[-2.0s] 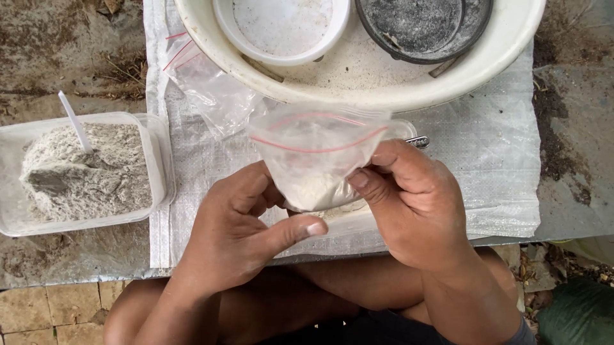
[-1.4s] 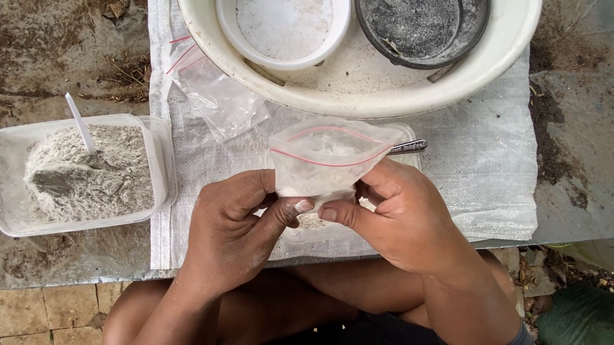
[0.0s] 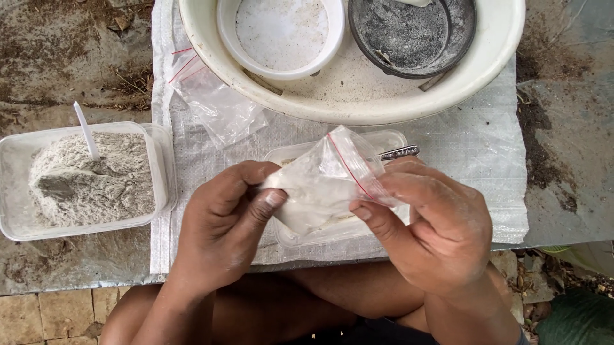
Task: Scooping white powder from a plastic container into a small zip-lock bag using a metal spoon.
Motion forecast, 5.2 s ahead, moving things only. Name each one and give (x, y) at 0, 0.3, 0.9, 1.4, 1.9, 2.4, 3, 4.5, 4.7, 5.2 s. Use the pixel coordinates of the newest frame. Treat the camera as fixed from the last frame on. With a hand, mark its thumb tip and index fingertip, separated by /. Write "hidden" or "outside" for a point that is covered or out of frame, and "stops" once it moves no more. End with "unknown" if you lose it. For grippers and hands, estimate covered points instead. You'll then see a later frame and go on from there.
small zip-lock bag with powder: (324, 184) (276, 183) (276, 184) (278, 185) (282, 192) (273, 199) (280, 201) (277, 194) stops
metal spoon: (388, 155) (388, 155) (388, 155) (388, 155) (388, 155) (388, 155) (388, 155) (351, 161) (350, 162) (403, 217)
left hand: (281, 197)/(287, 179) (237, 163)/(239, 148) (220, 148)/(226, 150) (227, 151)/(224, 153) (298, 236)/(276, 142) (294, 211)/(282, 169) (316, 247)/(293, 175) (305, 206)/(287, 158) stops
right hand: (351, 211)/(371, 192) (307, 223)/(313, 207) (313, 211)/(320, 211) (310, 213)/(315, 216) (294, 223)/(297, 219) (272, 258)/(261, 219) (273, 234)/(283, 218) (363, 167)/(360, 145) (365, 171)/(357, 157) (391, 212)/(373, 186)

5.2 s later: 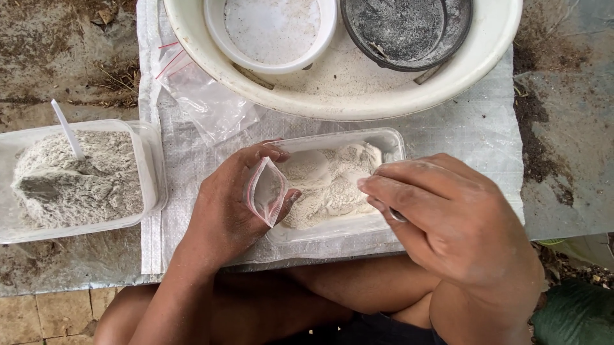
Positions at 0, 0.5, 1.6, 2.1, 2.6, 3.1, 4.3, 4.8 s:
metal spoon: (395, 215) (390, 215) (340, 199) (317, 196) (374, 191) (376, 174) (395, 162) (291, 212)
right hand: (384, 209)/(365, 182) (379, 219)/(352, 176) (314, 216)/(324, 209) (320, 198)/(321, 193) (385, 179)/(385, 175) (394, 156)/(392, 124) (449, 142)/(457, 96) (319, 249)/(319, 244)

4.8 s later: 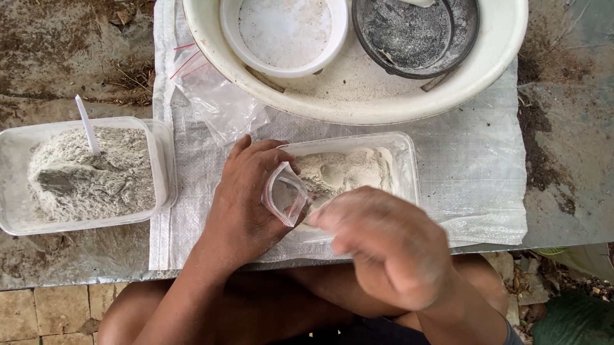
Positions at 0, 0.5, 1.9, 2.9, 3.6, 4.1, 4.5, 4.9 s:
metal spoon: (311, 203) (385, 171) (363, 157) (320, 200) (355, 164) (365, 157) stops
right hand: (331, 243)/(332, 237) (422, 162)/(432, 141) (386, 145)/(392, 119) (348, 245)/(352, 232) (377, 160)/(379, 137) (387, 154)/(392, 133) (381, 150)/(383, 130) (381, 151)/(386, 131)

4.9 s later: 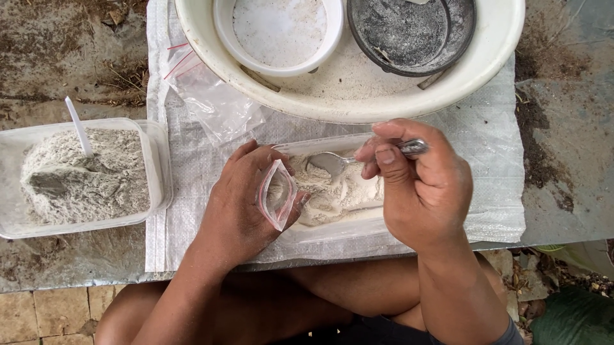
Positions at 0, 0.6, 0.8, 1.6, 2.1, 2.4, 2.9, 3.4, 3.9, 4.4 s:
small zip-lock bag with powder: (277, 195) (278, 195) (279, 195) (270, 195) (230, 196) (255, 195) (268, 196) stops
metal spoon: (355, 159) (360, 158) (396, 161) (332, 202) (349, 175) (329, 172) (350, 165) (350, 164) (358, 161) (359, 161)
left hand: (304, 202)/(281, 158) (304, 204)/(282, 160) (303, 202)/(280, 157) (302, 201)/(281, 165) (272, 182)/(239, 159) (285, 187)/(265, 165) (292, 189)/(272, 156) stops
right hand: (375, 151)/(380, 131) (387, 148)/(387, 123) (444, 146)/(451, 118) (396, 253)/(409, 249) (377, 194)/(383, 182) (341, 188)/(341, 179) (365, 167)/(368, 152) (370, 161)/(372, 146) (376, 152)/(377, 137) (376, 154)/(379, 139)

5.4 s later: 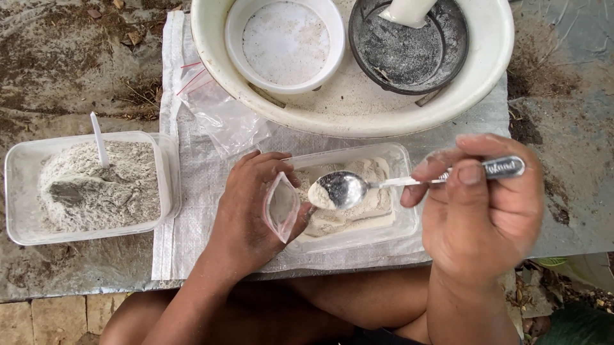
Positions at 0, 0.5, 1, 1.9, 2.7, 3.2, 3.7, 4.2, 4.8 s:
metal spoon: (403, 181) (314, 229) (346, 178) (360, 172) (360, 172) (375, 194) (399, 196) (366, 171) (354, 172)
left hand: (311, 210)/(290, 166) (310, 209)/(290, 169) (297, 200)/(283, 172) (301, 199)/(285, 174) (301, 198)/(282, 171) (303, 208)/(284, 166) (301, 199)/(287, 171) stops
right hand: (469, 170)/(470, 143) (330, 286)/(331, 276) (358, 175)/(366, 155) (373, 170)/(380, 147) (376, 166)/(381, 142) (418, 202)/(436, 164) (448, 218)/(464, 188) (377, 168)/(393, 145) (364, 167)/(377, 141)

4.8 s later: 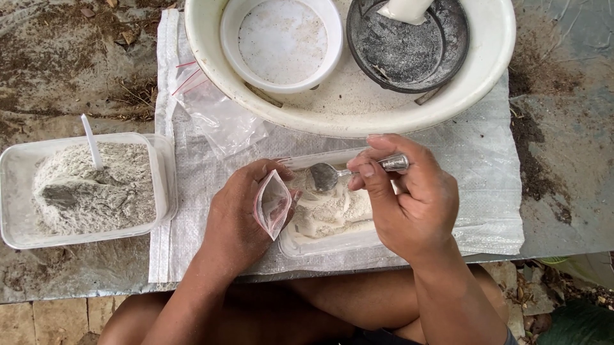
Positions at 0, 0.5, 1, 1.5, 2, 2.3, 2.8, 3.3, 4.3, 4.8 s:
metal spoon: (349, 172) (370, 170) (329, 220) (406, 173) (378, 170) (382, 170) (415, 170) (310, 223) (367, 179) (365, 179)
left hand: (298, 199)/(278, 170) (298, 199)/(281, 171) (298, 210)/(279, 165) (298, 201)/(277, 166) (294, 210)/(285, 168) (295, 207)/(283, 173) (297, 205)/(281, 170) (298, 215)/(283, 172) (296, 210)/(282, 169) (296, 209)/(282, 171)
right hand: (360, 168)/(373, 141) (387, 165)/(406, 133) (352, 253)/(377, 239) (432, 166)/(447, 145) (389, 161)/(397, 137) (394, 159)/(403, 137) (457, 153)/(471, 125) (325, 258)/(326, 253) (385, 175)/(391, 156) (380, 172)/(382, 161)

